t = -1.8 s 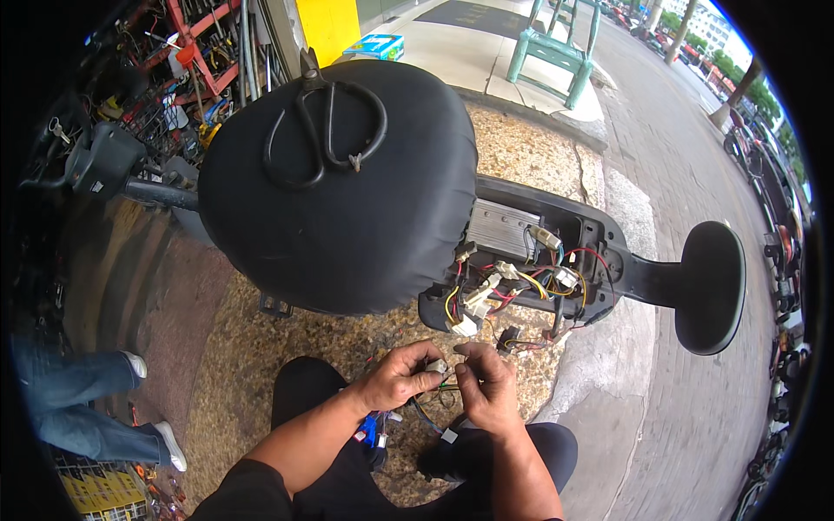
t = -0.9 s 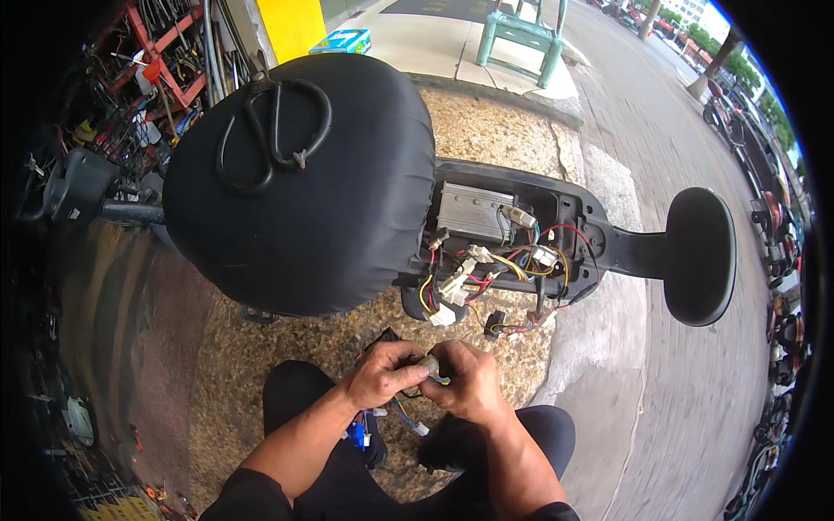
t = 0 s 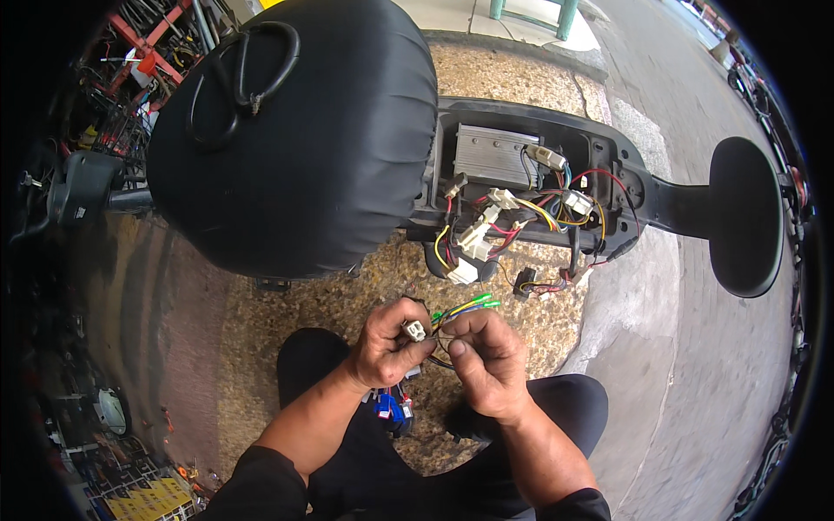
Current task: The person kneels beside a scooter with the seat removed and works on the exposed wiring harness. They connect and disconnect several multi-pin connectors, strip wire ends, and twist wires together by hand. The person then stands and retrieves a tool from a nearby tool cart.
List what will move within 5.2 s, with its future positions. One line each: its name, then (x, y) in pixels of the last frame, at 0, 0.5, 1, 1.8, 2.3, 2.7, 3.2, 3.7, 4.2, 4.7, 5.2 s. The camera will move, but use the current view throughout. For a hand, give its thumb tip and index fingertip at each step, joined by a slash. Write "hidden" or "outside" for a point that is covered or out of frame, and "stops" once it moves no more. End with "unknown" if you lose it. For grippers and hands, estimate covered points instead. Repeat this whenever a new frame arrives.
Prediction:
left hand: (431, 343)/(419, 335) (438, 347)/(426, 342) (442, 347)/(430, 335) (439, 335)/(437, 326) (448, 330)/(446, 326) (444, 335)/(442, 328) (446, 329)/(441, 325) (445, 327)/(437, 322) (441, 331)/(447, 320) (441, 332)/(448, 319) (437, 337)/(450, 324)
right hand: (454, 345)/(450, 335) (443, 345)/(449, 343) (438, 344)/(444, 343) (448, 328)/(449, 327) (455, 322)/(459, 326) (451, 323)/(454, 327) (455, 317)/(458, 314) (450, 316)/(450, 316) (455, 313)/(458, 315) (457, 326)/(461, 325) (458, 338)/(462, 337)

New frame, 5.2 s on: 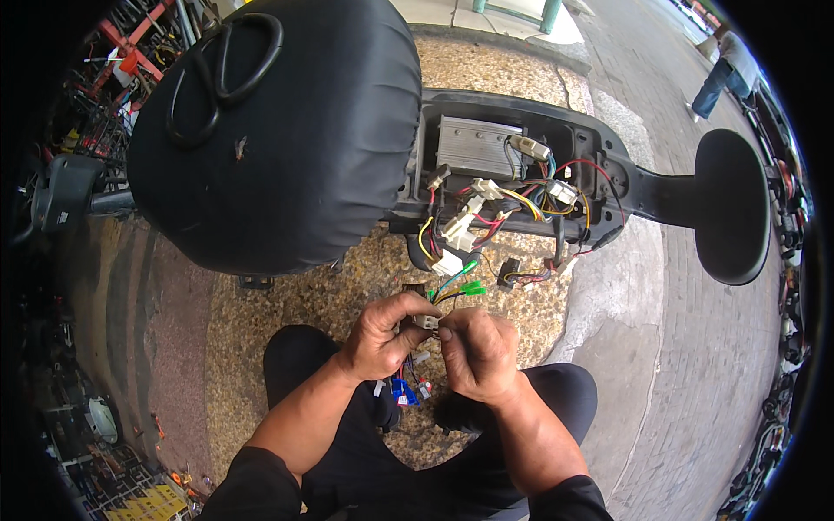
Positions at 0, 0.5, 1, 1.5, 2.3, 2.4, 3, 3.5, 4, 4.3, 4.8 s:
multicolored wiring harness with connectors: (414, 349) (419, 348) (418, 349) (407, 358) (400, 358) (400, 359) (401, 361) (398, 362) (401, 357) (399, 368) (392, 367)
left hand: (423, 330)/(436, 317) (425, 331)/(434, 318) (422, 328)/(434, 314) (429, 336)/(427, 325) (430, 334)/(419, 329) (430, 332)/(418, 328) (428, 330)/(420, 329) (422, 326)/(420, 323) (422, 325)/(425, 318) (425, 336)/(430, 312) (424, 335)/(425, 327)
right hand: (444, 330)/(449, 329) (443, 332)/(451, 332) (441, 326)/(444, 322) (441, 319)/(447, 324) (432, 313)/(441, 324) (431, 312)/(441, 324) (431, 307)/(441, 319) (433, 304)/(443, 317) (454, 294)/(462, 311) (416, 320)/(434, 330) (435, 305)/(434, 350)

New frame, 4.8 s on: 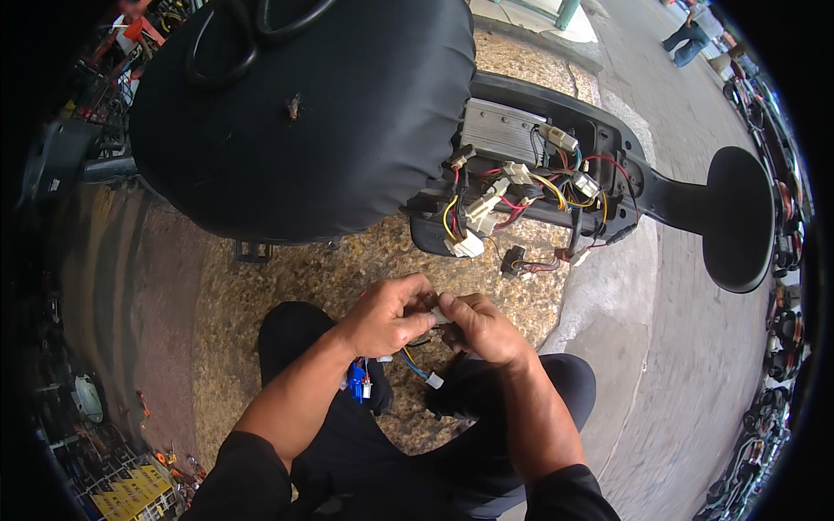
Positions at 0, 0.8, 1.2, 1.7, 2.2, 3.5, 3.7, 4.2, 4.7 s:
multicolored wiring harness with connectors: (396, 349) (399, 362) (398, 374) (396, 361) (399, 357) (389, 343) (386, 341) (393, 337) (401, 341)
thin metal pick: hidden hidden hidden hidden hidden (462, 297) (451, 272) (475, 273) (427, 299)
left hand: (431, 318)/(432, 310) (430, 346)/(427, 338) (428, 356)/(429, 351) (432, 336)/(432, 329) (432, 328)/(431, 317) (389, 311)/(402, 295) (380, 305)/(394, 294) (385, 303)/(398, 296) (409, 312)/(415, 294)
right hand: (446, 287)/(440, 334) (434, 322)/(431, 362) (440, 340)/(438, 373) (456, 313)/(445, 352) (458, 307)/(439, 339) (483, 294)/(472, 287) (467, 273)/(461, 272) (488, 280)/(482, 269) (436, 299)/(440, 301)

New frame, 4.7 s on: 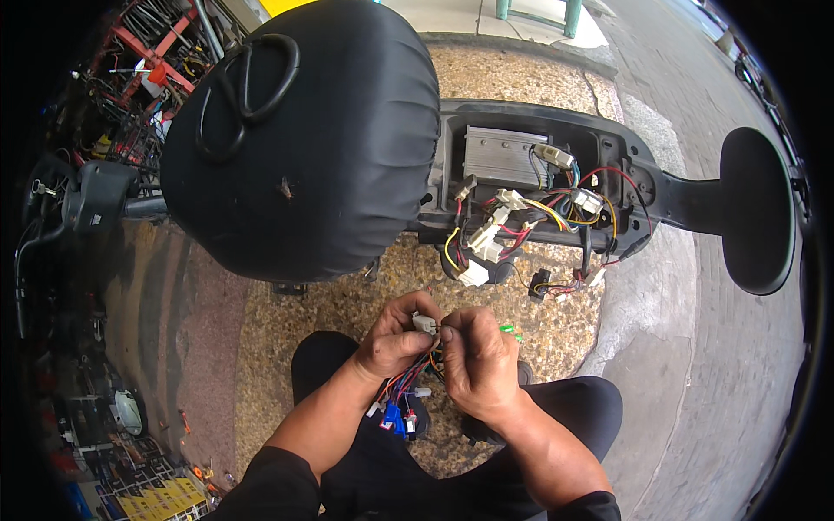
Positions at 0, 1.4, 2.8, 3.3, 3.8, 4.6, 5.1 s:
left hand: (425, 340)/(433, 322) (446, 329)/(449, 325) (458, 327)/(455, 320) (456, 333)/(453, 328) (455, 324)/(455, 322) (448, 325)/(452, 323) (447, 321)/(450, 321)
right hand: (449, 327)/(452, 329) (460, 318)/(464, 323) (464, 319)/(474, 331) (461, 319)/(461, 339) (462, 316)/(463, 328) stops

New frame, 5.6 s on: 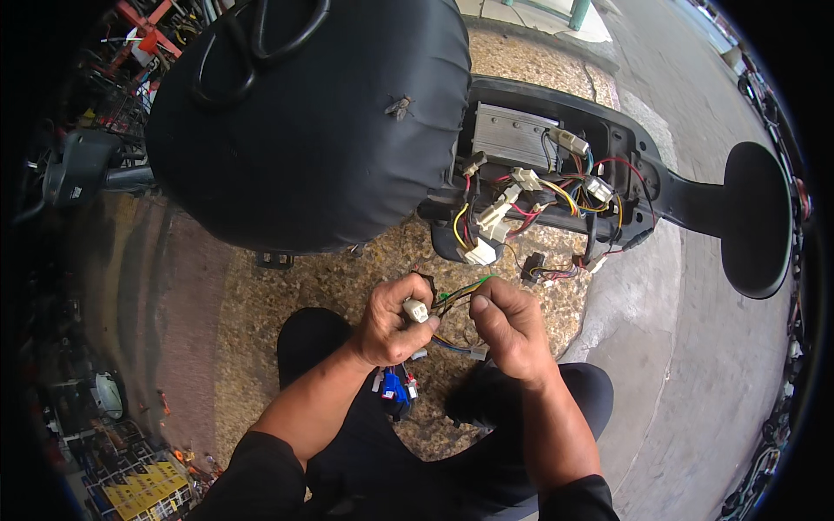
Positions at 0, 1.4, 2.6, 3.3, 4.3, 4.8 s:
thin metal pick: hidden (447, 303) (446, 326) (442, 328) (456, 321) hidden
left hand: (430, 323)/(417, 315) (420, 331)/(443, 304) (423, 344)/(447, 320) (415, 343)/(444, 327) (432, 342)/(451, 321) (446, 313)/(450, 302)
right hand: (474, 300)/(477, 317) (462, 311)/(451, 313) (454, 333)/(453, 332) (452, 335)/(454, 334) (459, 330)/(458, 323) (465, 309)/(462, 303)

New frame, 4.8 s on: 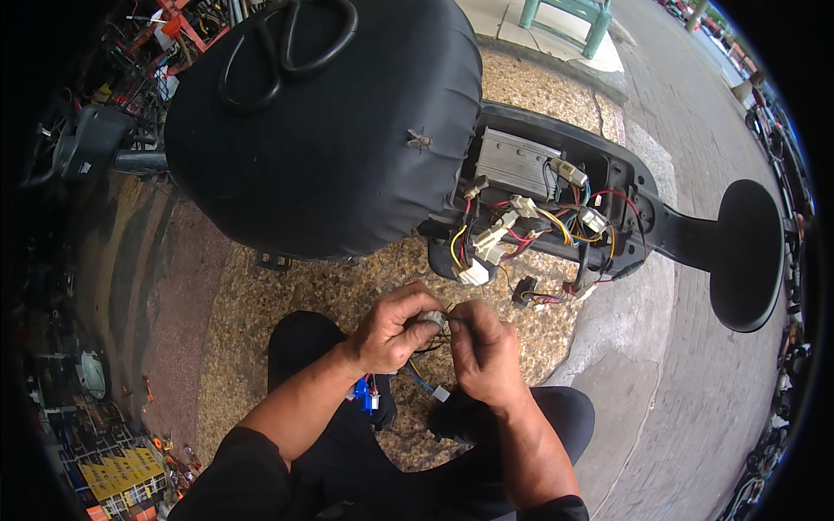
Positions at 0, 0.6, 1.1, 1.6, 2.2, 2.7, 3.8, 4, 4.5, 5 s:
multicolored wiring harness with connectors: (401, 357) (403, 359) (398, 356) (404, 355) (395, 346) (414, 347) (442, 353) (444, 361) (428, 407) (412, 455)
short red wire: hidden hidden hidden hidden hidden hidden hidden hidden (545, 367) (495, 406)
left hand: (436, 328)/(441, 318) (436, 327)/(442, 310) (434, 322)/(439, 313) (438, 309)/(440, 311) (394, 276)/(415, 287) (393, 279)/(420, 286) (437, 308)/(445, 316) (437, 297)/(457, 310) (410, 323)/(438, 329) (411, 369)/(432, 374)
right hand: (455, 326)/(452, 319) (448, 323)/(449, 322) (448, 318)/(451, 316) (450, 315)/(451, 298) (473, 307)/(477, 304) (451, 347)/(455, 344) (526, 285)/(527, 291) (525, 298)/(522, 307) (527, 362)/(518, 379) (479, 420)/(471, 400)

